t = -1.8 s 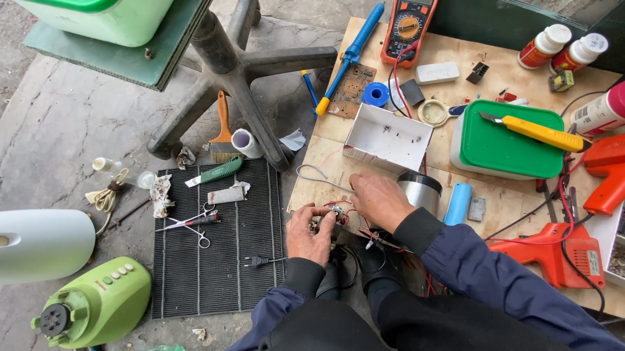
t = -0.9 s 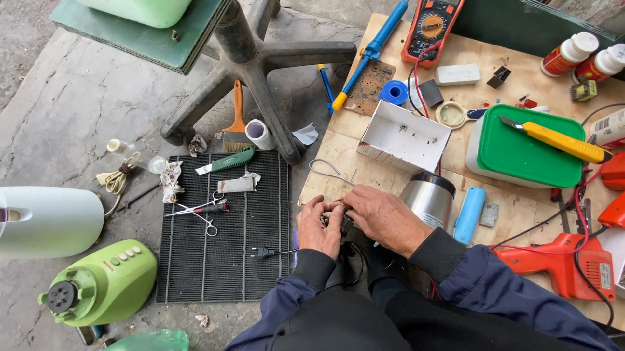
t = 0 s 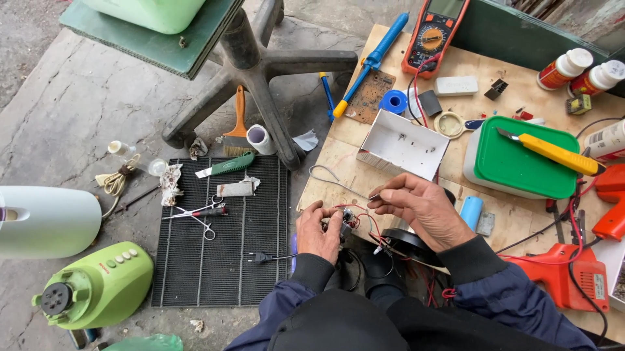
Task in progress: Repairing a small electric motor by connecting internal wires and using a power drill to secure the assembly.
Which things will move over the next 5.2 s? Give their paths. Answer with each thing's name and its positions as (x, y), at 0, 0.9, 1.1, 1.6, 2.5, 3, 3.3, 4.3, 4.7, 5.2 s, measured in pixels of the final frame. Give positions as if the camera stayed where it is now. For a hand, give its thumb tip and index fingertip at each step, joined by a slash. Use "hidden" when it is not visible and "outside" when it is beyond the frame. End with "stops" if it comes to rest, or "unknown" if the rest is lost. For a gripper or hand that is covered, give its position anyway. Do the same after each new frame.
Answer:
small electric motor with black round base and red wires: (340, 223) (340, 223) (340, 223) (340, 225) (345, 205) (348, 198) (349, 215) (359, 198) stops
tiny dark motor part (carbon brush with spring): (374, 198) (407, 182) (407, 180) (401, 181) (409, 181) (407, 181) (408, 182) (406, 183) (408, 184) (498, 196)
left hand: (340, 215)/(338, 216) (339, 215)/(337, 216) (345, 216)/(339, 217) (351, 234)/(341, 214) (353, 212)/(345, 196) (360, 203)/(346, 174) (356, 220)/(331, 189) (374, 215)/(349, 178) (371, 235)/(334, 179) (336, 163)/(338, 92)
right hand: (384, 195)/(382, 188) (415, 183)/(411, 173) (415, 183)/(410, 172) (411, 184)/(406, 174) (418, 184)/(414, 174) (416, 185)/(412, 175) (417, 185)/(412, 176) (415, 186)/(411, 176) (418, 187)/(414, 176) (515, 202)/(508, 184)

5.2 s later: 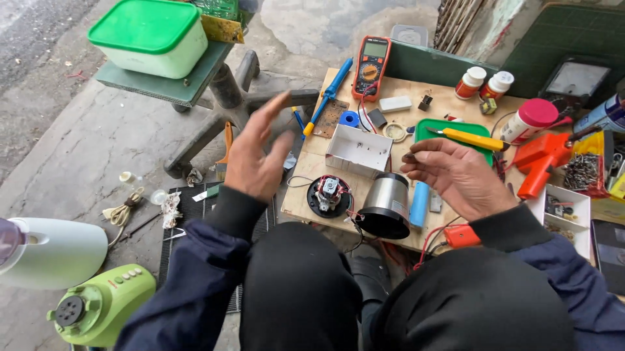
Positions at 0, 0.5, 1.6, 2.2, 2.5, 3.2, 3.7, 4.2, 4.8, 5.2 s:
tiny dark motor part (carbon brush with spring): (409, 156) (379, 130) (328, 213) (335, 219) (338, 220) (333, 220) stops
left hand: (289, 130)/(285, 90) (322, 112)/(318, 82) (328, 216)/(324, 211) (329, 221)/(329, 216) (328, 221)/(332, 216) (320, 219)/(329, 222) (327, 220)/(332, 221) (325, 219)/(328, 223) (320, 216)/(326, 215) (325, 217)/(329, 219)
right hand: (419, 157)/(414, 147) (389, 126)/(374, 125) (340, 219)/(335, 212) (345, 220)/(338, 215) (347, 221)/(342, 215) (343, 224)/(340, 219) stops

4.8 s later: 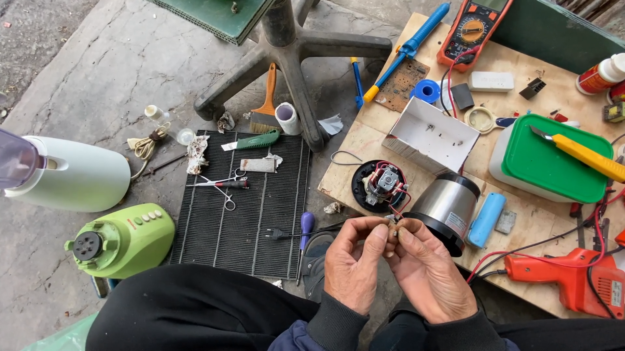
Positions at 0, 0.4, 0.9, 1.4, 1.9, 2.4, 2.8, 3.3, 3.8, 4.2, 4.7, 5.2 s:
left hand: (382, 229)/(387, 225) (389, 231)/(391, 232) (383, 236)/(396, 230) (392, 239)/(393, 228) (397, 240)/(396, 230) (394, 237)/(395, 233) (390, 241)/(394, 232) stops

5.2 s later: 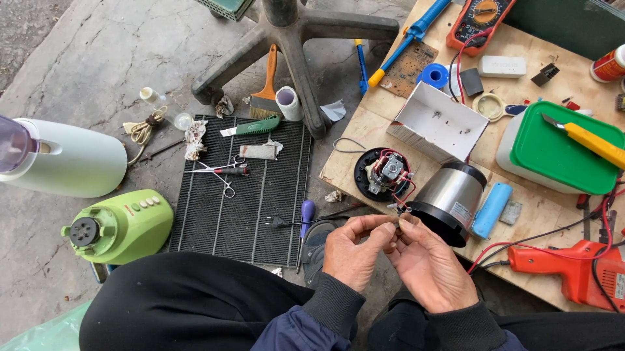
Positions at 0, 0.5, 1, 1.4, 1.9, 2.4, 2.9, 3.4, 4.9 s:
tiny dark motor part (carbon brush with spring): (396, 224) (394, 225) (395, 224) (396, 224) (397, 224) (391, 221) (385, 220) (389, 219) (390, 211)
left hand: (391, 227)/(395, 223) (385, 226)/(391, 223) (390, 228)/(392, 222) (391, 228)/(392, 222) (396, 233)/(394, 220) (390, 223)/(391, 219) (386, 220)/(388, 217) (384, 218)/(386, 214) (377, 210)/(379, 208)

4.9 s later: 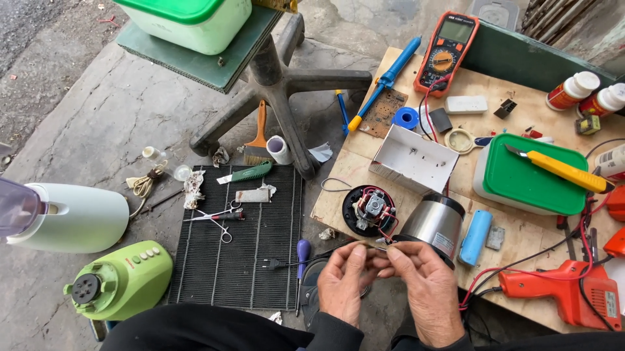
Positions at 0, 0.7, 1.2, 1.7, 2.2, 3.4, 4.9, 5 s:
small electric motor with black round base and red wires: (370, 210) (370, 210) (370, 209) (369, 209) (368, 209) (364, 215) (340, 244) (341, 244)
tiny dark motor part (carbon brush with spring): (377, 248) (387, 189) (394, 153) stops
thin metal wire pick with looped handle: (337, 185) (337, 185) (337, 185) (337, 185) (337, 185) (337, 185) (423, 246) (421, 245)
left hand: (361, 249)/(364, 246) (330, 229)/(334, 223) (383, 220)/(358, 198) (331, 230)/(331, 223) (347, 225)/(347, 222) (365, 240)/(345, 189) (357, 252)/(312, 231) (361, 252)/(310, 230)
right hand: (391, 252)/(390, 248) (444, 160)/(446, 155) (442, 157)/(432, 162) (437, 224)/(435, 203) (364, 213)/(377, 193) (396, 223)/(392, 221) (382, 237)/(386, 235) (381, 235)/(384, 235)

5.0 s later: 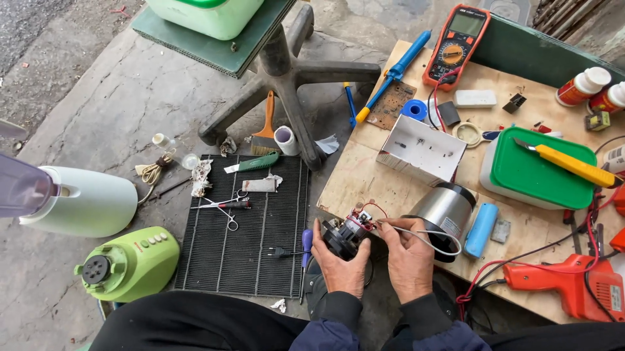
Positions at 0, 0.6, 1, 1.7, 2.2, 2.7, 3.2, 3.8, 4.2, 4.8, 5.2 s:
small electric motor with black round base and red wires: (346, 234) (362, 237) (367, 236) (370, 236) (371, 236) (372, 236) stops
thin metal wire pick with looped handle: (426, 235) (426, 234) (422, 232) (412, 231) (416, 233) (419, 234) (427, 235) stops
left hand: (366, 242)/(316, 219) (355, 236)/(343, 230) (365, 226)/(354, 238) (373, 226)/(362, 232) (372, 226)/(360, 234) (371, 226)/(354, 230) (366, 231)/(359, 218) (376, 232)/(365, 216) stops

